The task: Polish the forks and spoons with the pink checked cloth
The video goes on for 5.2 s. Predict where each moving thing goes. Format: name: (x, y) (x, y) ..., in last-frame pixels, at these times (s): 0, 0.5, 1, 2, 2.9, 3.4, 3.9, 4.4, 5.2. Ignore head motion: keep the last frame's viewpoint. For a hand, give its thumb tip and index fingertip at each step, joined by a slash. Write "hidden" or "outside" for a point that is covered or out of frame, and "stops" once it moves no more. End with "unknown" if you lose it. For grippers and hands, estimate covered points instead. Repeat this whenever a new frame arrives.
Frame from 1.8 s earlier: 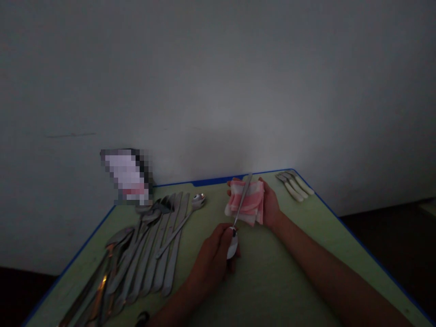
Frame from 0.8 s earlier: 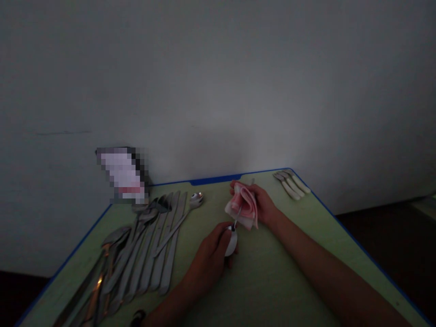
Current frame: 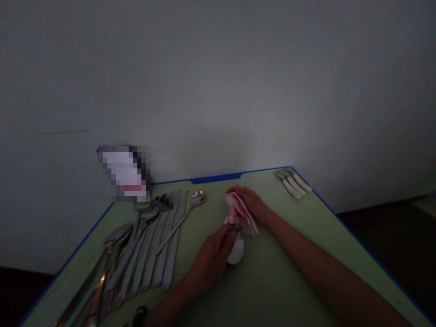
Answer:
pink checked cloth: (240, 213) (232, 205) (232, 208) (248, 186) (250, 190) (250, 191) (247, 192) (239, 206) (232, 214)
long steel spoon: (237, 227) (230, 215) (230, 218) (240, 213) (243, 213) (243, 214) (242, 213) (234, 204) (232, 191)
left hand: (236, 231)/(242, 235) (228, 225)/(226, 218) (232, 229)/(235, 217) (233, 235)/(241, 237) (239, 236)/(237, 221) (243, 244)/(245, 239) (241, 241)/(243, 258) (236, 231)/(238, 243) (228, 226)/(233, 235)
right hand: (236, 189)/(229, 194) (233, 203)/(229, 194) (232, 200)/(228, 200) (256, 172)/(250, 173) (255, 176)/(253, 180) (255, 174)/(253, 181) (253, 176)/(248, 185) (237, 193)/(232, 204) (225, 213)/(227, 211)

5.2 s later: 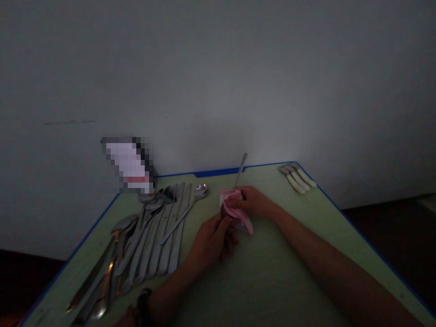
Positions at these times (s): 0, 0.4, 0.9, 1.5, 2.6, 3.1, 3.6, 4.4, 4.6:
pink checked cloth: (235, 207) (235, 200) (237, 203) (239, 188) (245, 186) (241, 194) (244, 187) (233, 195) (233, 195)
long steel spoon: (236, 184) (237, 192) (236, 200) (240, 208) (229, 203) (212, 212) (207, 212) (202, 203) (215, 200)
left hand: (231, 218)/(236, 227) (231, 219)/(232, 232) (236, 220)/(238, 228) (237, 226)/(239, 235) (234, 219)/(229, 202) (219, 207)/(224, 199) (212, 208)/(221, 205) (211, 203)/(219, 211) (222, 207)/(223, 202)
right hand: (229, 205)/(230, 204) (234, 190)/(234, 194) (238, 197)/(234, 199) (247, 176)/(244, 179) (252, 173)/(246, 180) (243, 182)/(239, 186) (252, 173)/(248, 171) (219, 213)/(213, 210) (223, 211)/(217, 207)

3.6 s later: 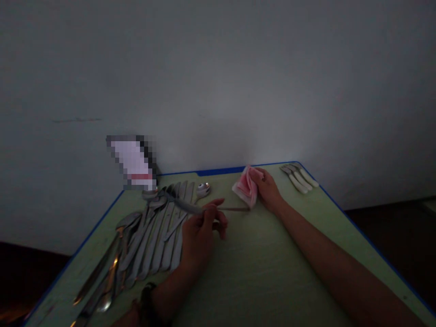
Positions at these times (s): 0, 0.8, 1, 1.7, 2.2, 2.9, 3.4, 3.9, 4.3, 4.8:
pink checked cloth: (247, 186) (235, 194) stops
long steel spoon: (210, 210) (203, 201) (216, 199) (273, 182) (275, 179) (270, 184) (275, 181) (272, 191) (278, 179) (282, 176)
left hand: (215, 205)/(223, 203) (214, 201)/(222, 209) (224, 205)/(226, 200) (238, 225)/(242, 222) (238, 227)/(243, 226) (238, 228)/(244, 228) (238, 228)/(244, 228) (240, 229)/(245, 229) (244, 231)/(249, 232) (244, 231)/(248, 232)
right hand: (254, 172)/(250, 170) (221, 211)/(216, 208) (226, 209)/(219, 205) (276, 186)/(278, 190) (283, 188)/(278, 186) (279, 186)/(276, 186) (281, 186)/(279, 185) (275, 189)/(278, 189) (282, 182)/(284, 183) (286, 178)/(288, 179)

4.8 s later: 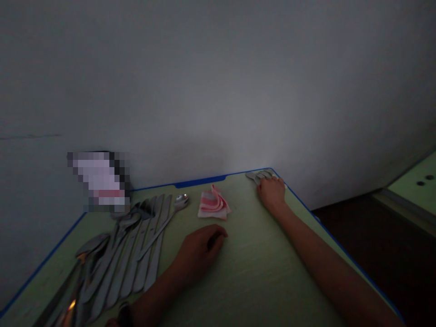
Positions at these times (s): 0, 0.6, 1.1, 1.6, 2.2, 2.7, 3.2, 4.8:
pink checked cloth: (214, 203) (214, 203) (209, 204) (216, 199) (228, 189) (220, 196) (214, 204) (221, 199)
long steel spoon: (256, 183) (252, 178) (260, 192) stops
long steel spoon: (166, 223) (166, 223) (171, 215) (178, 221) (202, 219) (207, 219) (208, 225) (219, 226)
left hand: (222, 238)/(226, 239) (220, 237)/(224, 238) (169, 221)/(165, 218) (176, 226)/(172, 228) (202, 226)/(207, 225) (208, 227)/(215, 231) (211, 231)/(217, 237) (218, 243)/(220, 252)
right hand: (259, 184)/(262, 185) (252, 183)/(253, 183) (211, 209)/(207, 195) (223, 198)/(225, 194) (227, 192)/(229, 184) (234, 183)/(216, 187) (213, 204)/(212, 210) (224, 188)/(219, 188)

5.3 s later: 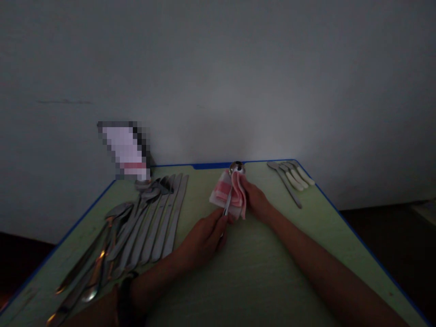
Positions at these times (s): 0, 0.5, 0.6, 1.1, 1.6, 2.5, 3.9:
long steel spoon: (228, 203) (231, 209) (232, 208) (234, 210) (233, 212) (233, 212) (233, 216)
left hand: (228, 219)/(232, 227) (232, 228)/(233, 235) (231, 227)/(234, 233) (233, 229)/(234, 236) (234, 232)/(234, 241) (232, 235)/(234, 238) (233, 238)/(230, 244)

